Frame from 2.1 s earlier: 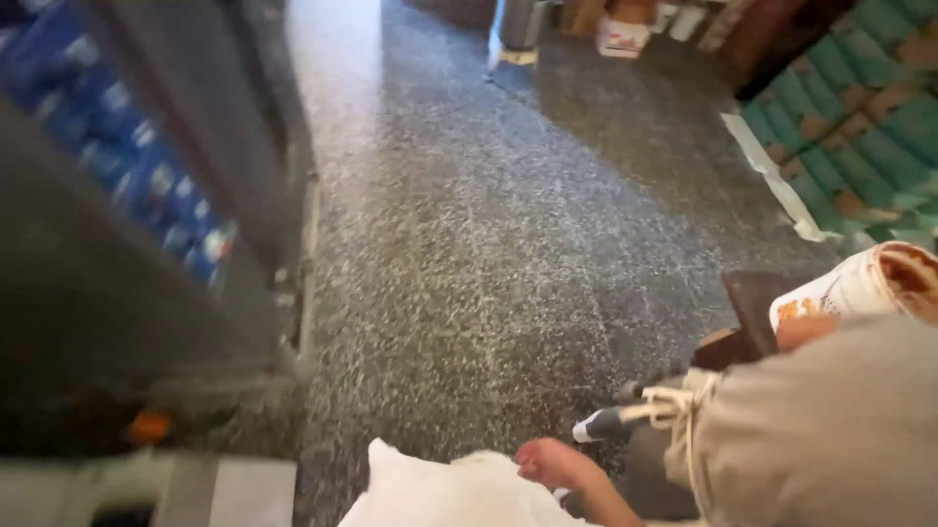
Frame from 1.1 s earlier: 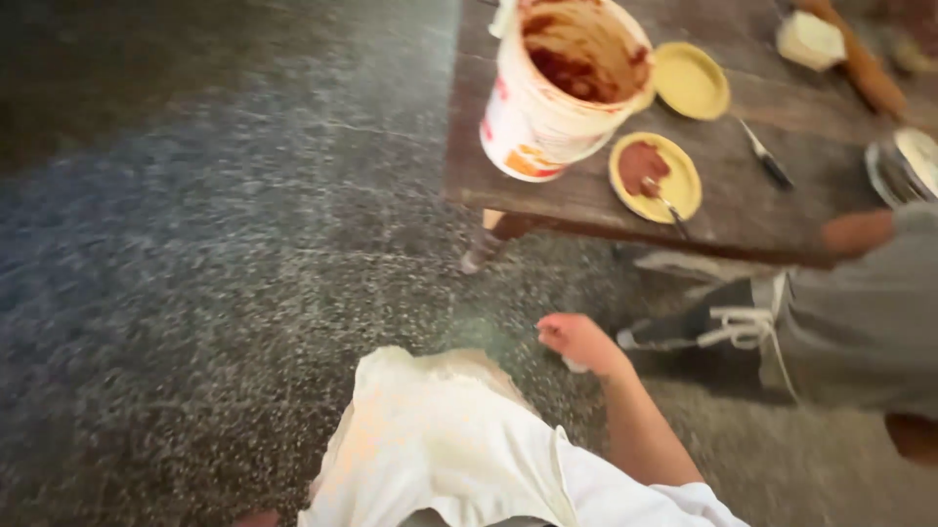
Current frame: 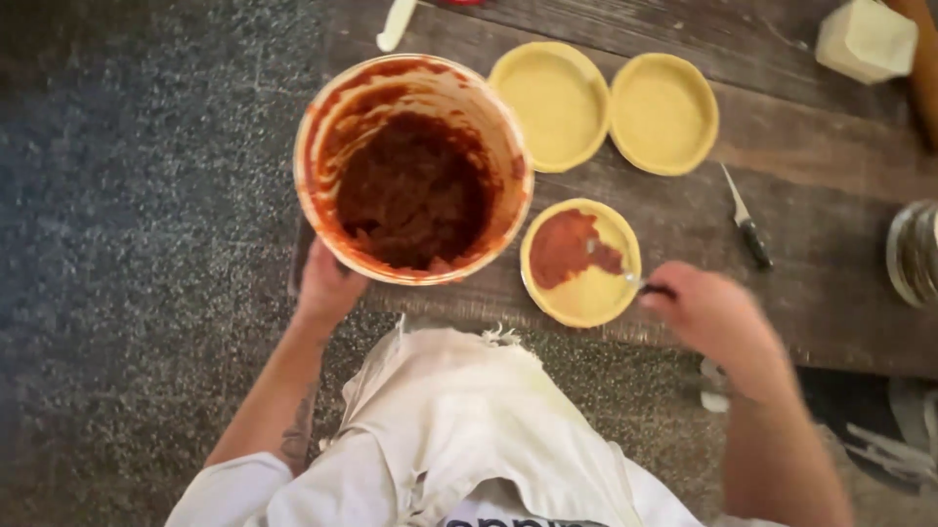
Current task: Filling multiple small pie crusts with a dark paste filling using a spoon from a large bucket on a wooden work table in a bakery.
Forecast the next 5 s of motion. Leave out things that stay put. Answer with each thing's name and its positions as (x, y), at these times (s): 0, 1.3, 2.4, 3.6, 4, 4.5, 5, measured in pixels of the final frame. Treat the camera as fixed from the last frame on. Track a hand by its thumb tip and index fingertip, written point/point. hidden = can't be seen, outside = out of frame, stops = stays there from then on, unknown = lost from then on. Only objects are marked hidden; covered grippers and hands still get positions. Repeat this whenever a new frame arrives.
black-handled metal spoon: (630, 278) (640, 238) (657, 251) (431, 210) (644, 218) (651, 280) (645, 277)
left hand: (370, 256)/(359, 222) (385, 306)/(389, 304) (510, 258)/(510, 262) (459, 294)/(445, 315) (459, 296)/(444, 320) (506, 273)/(505, 280) (528, 269)/(527, 271)
right hand: (642, 299)/(653, 303) (656, 279)/(651, 269) (657, 272)/(662, 263) (463, 231)/(468, 225) (629, 261)/(643, 244) (649, 300)/(653, 294) (646, 295)/(646, 281)

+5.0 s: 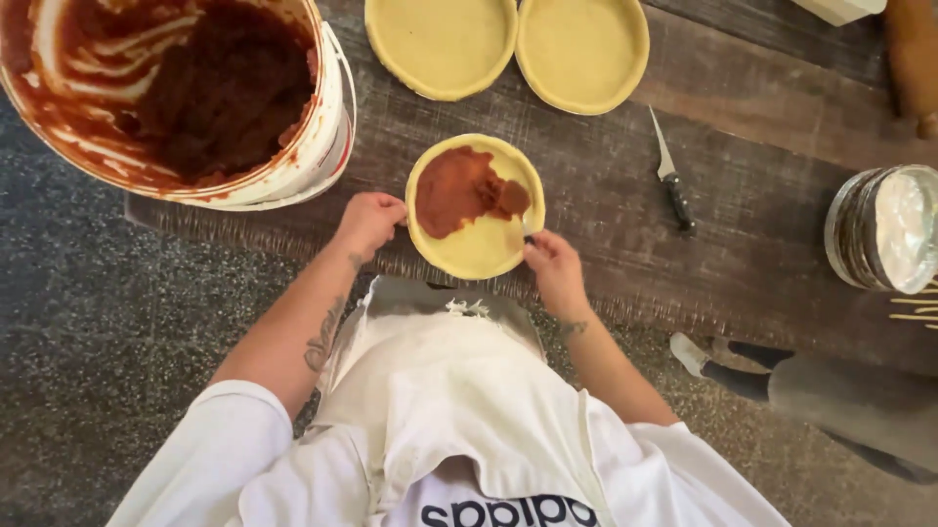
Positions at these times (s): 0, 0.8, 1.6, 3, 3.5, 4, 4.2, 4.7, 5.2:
black-handled metal spoon: (523, 224) (507, 222) (498, 215) (518, 247) (487, 213) (464, 213) (462, 187) (460, 203) (516, 187)
small pie crust spread with paste: (475, 206) (503, 211) (506, 212) (487, 205) (453, 211) (464, 203) stops
left hand: (405, 209)/(407, 212) (438, 203)/(443, 206) (442, 202)/(446, 207) (423, 198)/(426, 203) (385, 198)/(394, 206) (394, 203)/(398, 208) stops
right hand: (523, 244)/(528, 229) (520, 247)/(516, 229) (515, 234)/(511, 222) (534, 275)/(532, 257) (500, 228)/(491, 216) (479, 226)/(472, 216) (482, 204)/(474, 190) (474, 218)/(465, 203) (529, 206)/(524, 194)

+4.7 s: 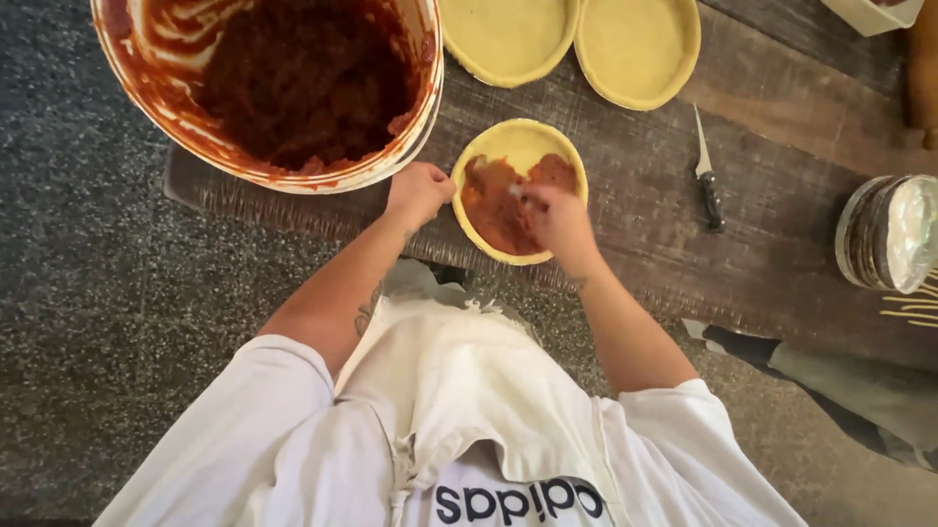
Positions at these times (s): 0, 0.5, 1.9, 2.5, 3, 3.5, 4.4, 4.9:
black-handled metal spoon: (516, 192) (572, 178) (560, 262) (578, 189) (574, 104) (564, 108) (544, 116) (543, 212)
small pie crust spread with paste: (519, 192) (517, 186) (558, 216) (557, 207) (533, 196) (528, 190) stops
left hand: (452, 186)/(450, 195) (452, 187)/(449, 195) (495, 204)/(495, 213) (499, 183)/(499, 187) (473, 177)/(474, 182) (433, 181)/(456, 203) (462, 180)/(470, 173) (463, 174)/(465, 173)
right hand: (530, 207)/(521, 192) (584, 198)/(578, 185) (580, 281)/(567, 260) (582, 208)/(579, 192) (591, 135)/(585, 106) (374, 29)/(384, 48) (564, 166)/(558, 126) (541, 234)/(542, 219)

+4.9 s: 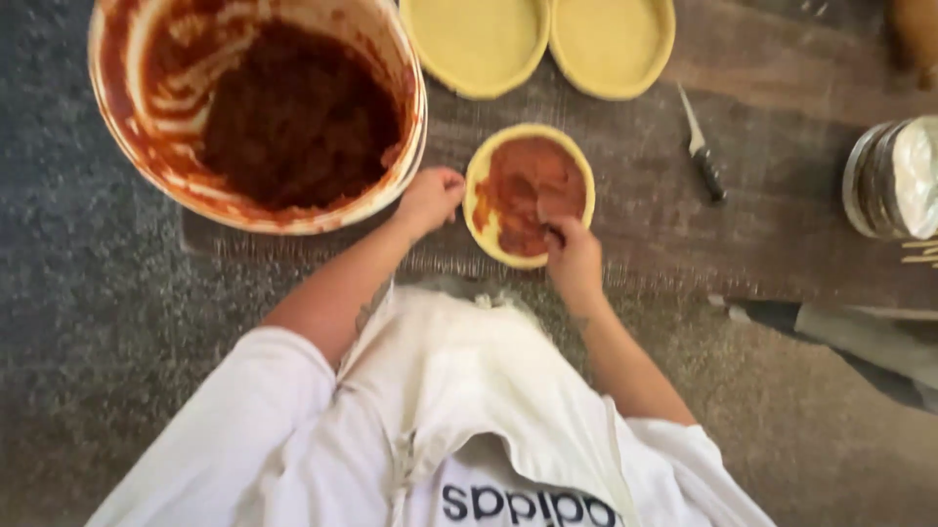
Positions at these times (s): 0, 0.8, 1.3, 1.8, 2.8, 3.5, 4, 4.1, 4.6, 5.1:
black-handled metal spoon: (547, 221) (538, 200) (527, 226) (523, 217) (549, 169) (542, 174) (533, 187) (543, 173) (536, 220) (554, 238)
left hand: (464, 197)/(466, 195) (463, 198)/(463, 195) (463, 197)/(464, 195) (465, 196)/(466, 196) (474, 162)/(481, 170) stops
right hand: (548, 242)/(547, 227) (559, 213)/(550, 203) (548, 237)/(539, 221) (542, 228)/(534, 216) (563, 184)/(554, 173) (560, 187)/(548, 179) (544, 194)/(533, 191) (567, 183)/(547, 178) (557, 209)/(551, 214) (575, 235)/(562, 230)

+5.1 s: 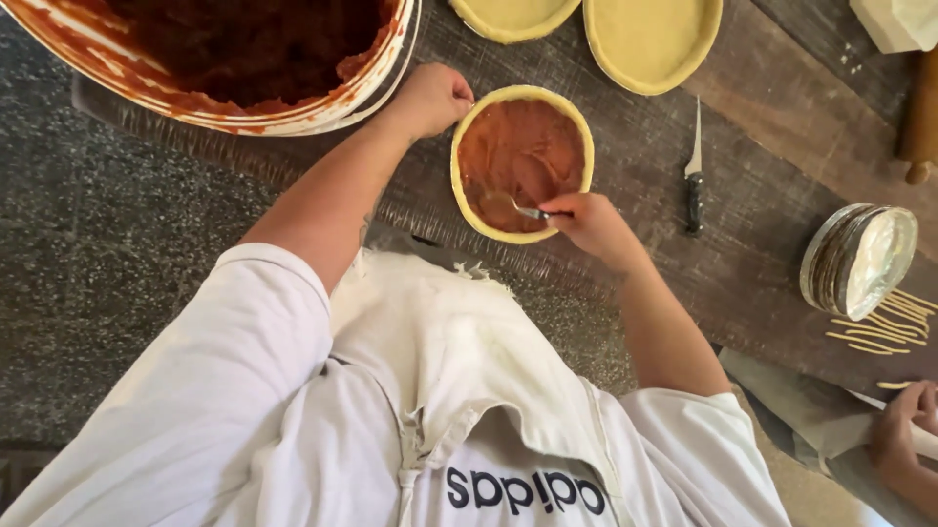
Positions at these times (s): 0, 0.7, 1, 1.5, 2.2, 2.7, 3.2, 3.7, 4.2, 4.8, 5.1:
black-handled metal spoon: (528, 212) (575, 211) (576, 226) (558, 102) outside outside outside outside outside outside outside
small pie crust spread with paste: (522, 164) (522, 159) (520, 165) (520, 169) (542, 192) (683, 322) (775, 334) (804, 302) stops
small yellow pie crust: (513, 12) (513, 12) (513, 12) (513, 12) (513, 12) (513, 12) (513, 12) (513, 12) (513, 12) (513, 12) outside
stack of metal pie tins: (859, 261) (859, 261) (859, 261) (859, 261) (859, 261) (859, 261) (859, 261) (873, 240) (860, 163) stops
left hand: (465, 102)/(472, 109) (464, 100)/(469, 109) (469, 98)/(470, 99) (462, 125)/(467, 126) (534, 129)/(515, 129) (670, 289)/(660, 271) (793, 306)/(810, 282) (896, 237)/(846, 208) (751, 220)/(737, 210) (461, 31)/(453, 25) (461, 11)/(462, 21)
right hand: (551, 216)/(539, 206) (587, 237)/(584, 223) (584, 247)/(581, 235) (558, 149)/(567, 128) (558, 292)/(548, 289) (698, 367)/(686, 340) (777, 372)/(762, 352) (885, 308)/(851, 304) (932, 224)/(909, 219) (549, 78)/(558, 55) (508, 27)/(522, 18)

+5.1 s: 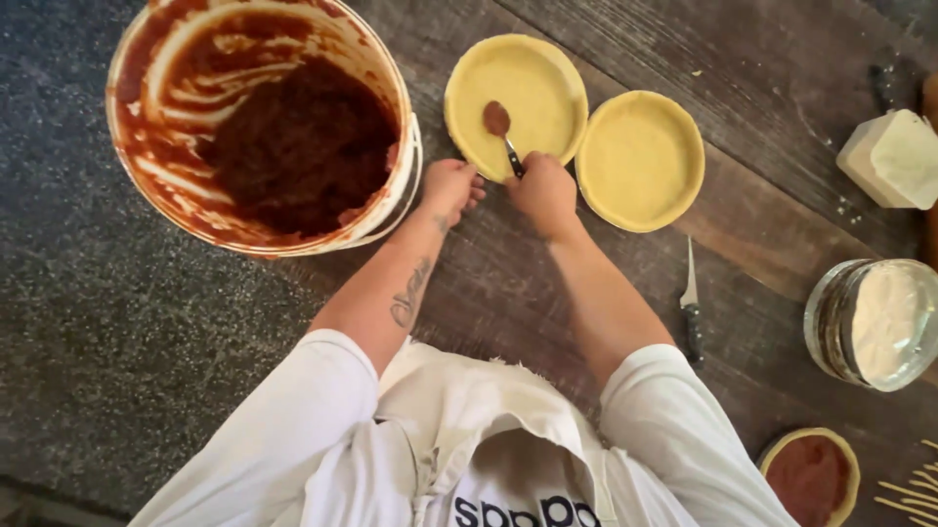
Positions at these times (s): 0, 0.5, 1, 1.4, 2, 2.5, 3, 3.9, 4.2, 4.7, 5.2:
black-handled metal spoon: (510, 149) (524, 192) (530, 251) (526, 230) (508, 224) (513, 228) (275, 60) (231, 128) (326, 122) (486, 236) (512, 228)
small yellow pie crust: (516, 108) (496, 156) (455, 236) stops
left hand: (474, 162)/(476, 168) (471, 224)/(475, 228) (395, 326)/(397, 316) (224, 325)/(249, 292) (102, 252)/(149, 219) (56, 272)/(133, 211) (99, 207)/(158, 165) (138, 192)/(169, 149) (160, 196)/(201, 172) (188, 212)/(217, 200) (213, 213)/(219, 195)
right hand: (509, 178)/(523, 171) (536, 217)/(542, 217) (535, 273)/(542, 272) (531, 254)/(540, 255) (513, 245)/(522, 247) (529, 242)/(528, 250) (316, 45)/(316, 43) (250, 106)/(276, 125) (364, 115)/(359, 132) (496, 257)/(506, 258) (516, 257)/(512, 255)

